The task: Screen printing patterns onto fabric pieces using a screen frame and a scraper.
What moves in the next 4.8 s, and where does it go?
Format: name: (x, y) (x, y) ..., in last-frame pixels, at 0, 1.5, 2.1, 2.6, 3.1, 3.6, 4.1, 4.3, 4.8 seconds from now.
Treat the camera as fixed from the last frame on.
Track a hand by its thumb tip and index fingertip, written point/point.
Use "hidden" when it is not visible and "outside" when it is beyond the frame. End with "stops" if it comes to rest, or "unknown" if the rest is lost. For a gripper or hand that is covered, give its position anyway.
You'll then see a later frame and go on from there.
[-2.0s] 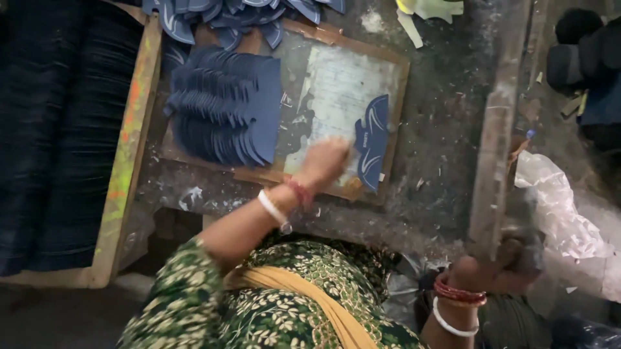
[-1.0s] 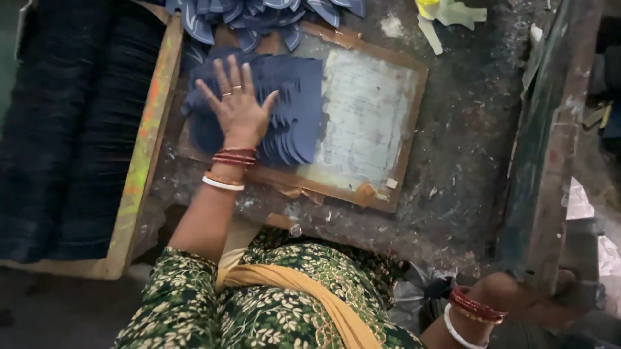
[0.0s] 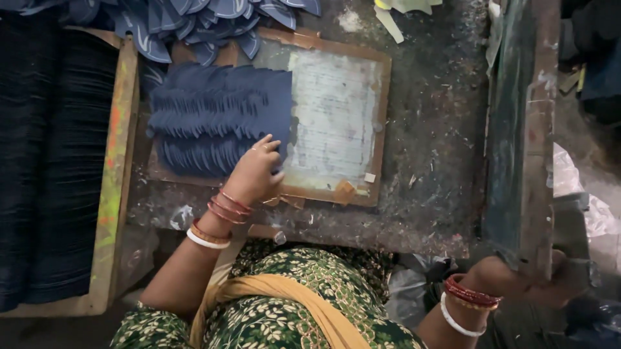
wooden screen printing frame: (526, 126) (435, 125) (416, 130) (413, 120) (422, 122) (531, 124) (528, 124) (527, 118) (530, 124)
flat ink scraper: (571, 238) (395, 196) (360, 181) (360, 125) (412, 195) (585, 232) (584, 236) (579, 229) (583, 229)
blue fabric piece: (278, 114) hidden hidden hidden hidden (364, 133) (365, 138) (368, 136) (374, 139)
left hand: (281, 174)/(276, 163) (338, 193)/(342, 199) (327, 220)/(303, 211) (327, 224)/(306, 213) (341, 223)/(321, 213) (349, 122)/(345, 111) (346, 117)/(347, 116) (344, 119)/(345, 118) (355, 116)/(354, 116)
right hand: (554, 263)/(568, 261) (413, 214)/(414, 199) (370, 185)/(371, 177) (373, 139)/(366, 128) (412, 207)/(414, 200) (566, 250)/(572, 245) (568, 252)/(569, 248) (567, 246)/(568, 244) (568, 247)/(586, 237)

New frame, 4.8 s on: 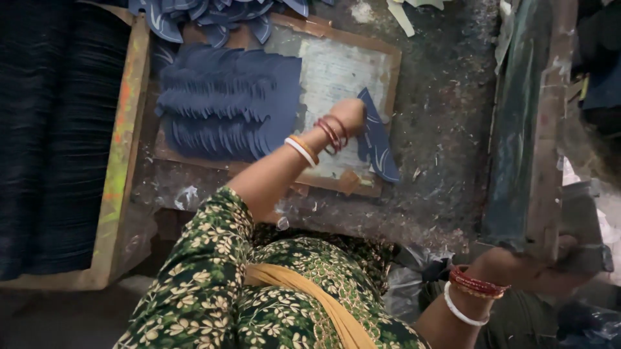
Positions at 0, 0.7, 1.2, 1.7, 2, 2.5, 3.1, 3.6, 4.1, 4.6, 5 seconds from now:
wooden screen printing frame: (534, 121) (530, 127) (532, 137) (538, 139) (533, 136) (541, 139) (482, 127) (420, 117) stops
flat ink scraper: (584, 228) (578, 234) (581, 240) (587, 242) (581, 240) (589, 239) (495, 204) (408, 80) (391, 185) (370, 78) (359, 175)
blue fabric piece: hidden hidden (278, 107) (281, 106) (308, 140) (362, 105) (364, 129) stops
left hand: (357, 112)/(356, 112) (318, 187)/(321, 174) (272, 167)/(272, 149) (297, 157)/(299, 150) (320, 199)/(324, 180) (353, 166)/(363, 158) (354, 207)/(368, 202) (327, 211)/(313, 206) (329, 216)/(313, 208) (331, 218)/(308, 207) (329, 219)/(308, 208)
right hand: (569, 245)/(586, 235) (558, 253)/(578, 251) (549, 260)/(585, 274) (547, 274)/(592, 276) (550, 273)/(576, 262) (557, 272)/(595, 268) (484, 220)/(493, 212) (406, 89)/(407, 77) (401, 192)/(397, 178) (376, 92)/(372, 78) (371, 186)/(360, 171)

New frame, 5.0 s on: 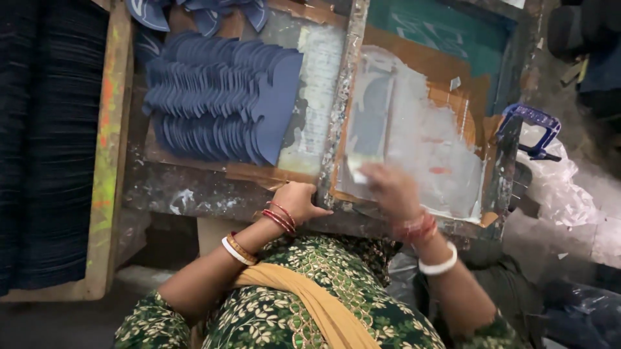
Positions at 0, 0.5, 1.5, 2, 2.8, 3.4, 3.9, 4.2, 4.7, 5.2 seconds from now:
wooden screen printing frame: (427, 111) (450, 105) (521, 111) (529, 120) (444, 110) (554, 121) (551, 129) (527, 129) (425, 111) (427, 109)
flat ink scraper: (361, 170) (437, 204) (555, 224) (561, 224) (421, 197) (598, 240) (597, 238) (550, 214) (375, 105) (358, 181)
blue fabric piece: hidden hidden (293, 116) (369, 89) (364, 83) (360, 78) (365, 113) (365, 113) hidden hidden
left hand: (330, 213)/(307, 201) (363, 238)/(366, 207) (306, 179)/(307, 161) (366, 149)/(373, 140) (348, 211)/(356, 202) (363, 136)/(369, 126) (351, 180)/(369, 160) (352, 186)/(366, 179) (325, 210)/(305, 199) (325, 216)/(303, 201)
right hand: (373, 180)/(362, 166) (439, 205)/(446, 196) (551, 240)/(556, 238) (560, 242)/(562, 237) (422, 204)/(428, 197) (562, 258)/(600, 266) (560, 266)/(578, 263) (544, 238)/(546, 230) (379, 119)/(377, 105) (371, 191)/(354, 177)

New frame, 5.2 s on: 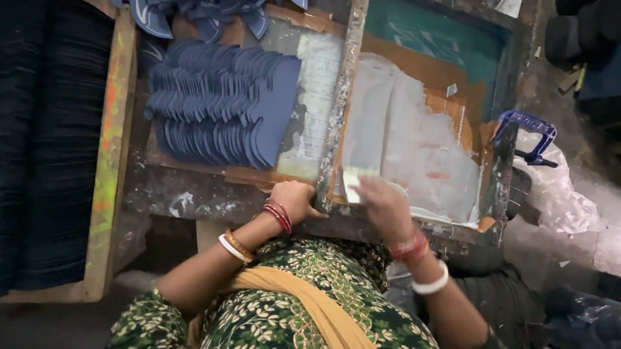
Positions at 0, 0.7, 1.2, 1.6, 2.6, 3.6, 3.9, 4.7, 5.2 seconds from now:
wooden screen printing frame: (427, 114) (534, 117) (537, 124) (532, 128) (502, 132) (434, 120) (433, 116) (455, 117) (526, 125)
flat ink scraper: (359, 184) (572, 228) (574, 241) (564, 238) (513, 214) (380, 128) (379, 64) (452, 214) (565, 233)
blue fabric piece: hidden hidden hidden (345, 126) (370, 125) (370, 125) (370, 125) (370, 125) (361, 124)
left hand: (326, 218)/(304, 204) (357, 125)/(350, 114) (281, 80)/(275, 72) (341, 187)/(349, 171) (358, 200)/(375, 196) (337, 210)/(311, 199) (334, 213)/(306, 202) (368, 225)/(366, 201) (345, 100)/(343, 95)
right hand: (371, 194)/(355, 180) (555, 250)/(564, 244) (566, 249)/(559, 252) (550, 258)/(573, 259) (503, 225)/(507, 224) (383, 135)/(387, 128) (385, 76)/(381, 64) (440, 216)/(447, 207) (553, 246)/(565, 241)

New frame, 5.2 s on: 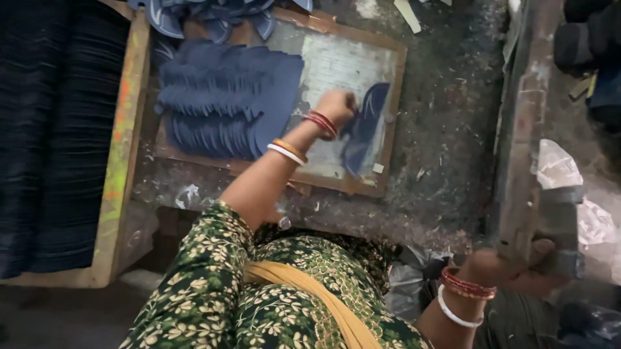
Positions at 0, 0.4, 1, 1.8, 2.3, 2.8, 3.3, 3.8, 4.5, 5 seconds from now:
wooden screen printing frame: (522, 126) (530, 130) (539, 135) (552, 141) (534, 137) (430, 114) (433, 115) (432, 121) (536, 129) (543, 141)
flat ink scraper: (561, 231) (566, 237) (582, 247) (592, 242) (570, 230) (431, 189) (383, 86) (368, 192) (577, 230) (584, 237)
blue fabric piece: hidden hidden (278, 96) (376, 84) (370, 123) hidden hidden hidden (374, 133) hidden
left hand: (348, 104)/(346, 100) (274, 129)/(271, 120) (264, 163)/(272, 141) (370, 147)/(379, 134) (356, 184)/(366, 179) (332, 212)/(310, 197) (336, 215)/(310, 199) (334, 216)/(311, 197) (361, 126)/(353, 113) (257, 54)/(246, 45)
right hand: (549, 243)/(561, 240) (552, 256)/(573, 260) (552, 265)/(589, 279) (578, 257)/(574, 258) (554, 249)/(568, 246) (424, 196)/(426, 179) (386, 98)/(380, 82) (379, 206)/(366, 189) (561, 244)/(571, 232) (553, 281)/(591, 270)

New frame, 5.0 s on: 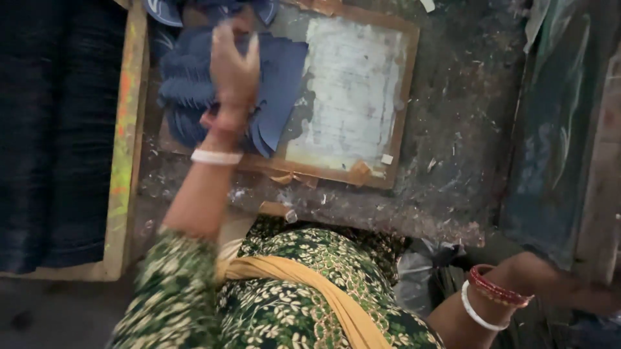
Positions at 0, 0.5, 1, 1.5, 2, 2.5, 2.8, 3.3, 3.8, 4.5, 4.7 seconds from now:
wooden screen printing frame: (568, 131) (569, 132) (580, 143) (465, 101) (447, 99) (442, 106) (491, 108) (562, 101) (564, 114) (568, 132) (563, 128)
flat ink scraper: (611, 236) (618, 242) outside (419, 188) (390, 78) (391, 182) (496, 200) (599, 227) (603, 230) (611, 233) (606, 220)
blue fabric piece: hidden (365, 73) (386, 111) (380, 113) (380, 113) (380, 113) (380, 113) (382, 55) hidden hidden hidden
blue fabric piece: hidden hidden hidden hidden hidden hidden hidden hidden (310, 113) (384, 109) (383, 108)
left hand: (260, 43)/(248, 34) (363, 137)/(374, 125) (369, 175)/(381, 164) (364, 192)/(368, 188) (341, 207)/(318, 192) (342, 208)/(320, 193) (375, 175)/(373, 166) (361, 58)/(359, 51) (320, 172)/(322, 160) (375, 170)/(385, 158) (374, 168)/(385, 159)
right hand: (573, 281)/(616, 270) (581, 262)/outside (615, 264)/outside (426, 192)/(427, 178) (396, 94)/(385, 76) (404, 205)/(394, 184) (487, 213)/(500, 204) (588, 238)/(597, 233) (580, 248)/(618, 257) (600, 253)/(602, 250) (597, 238)/(591, 238)

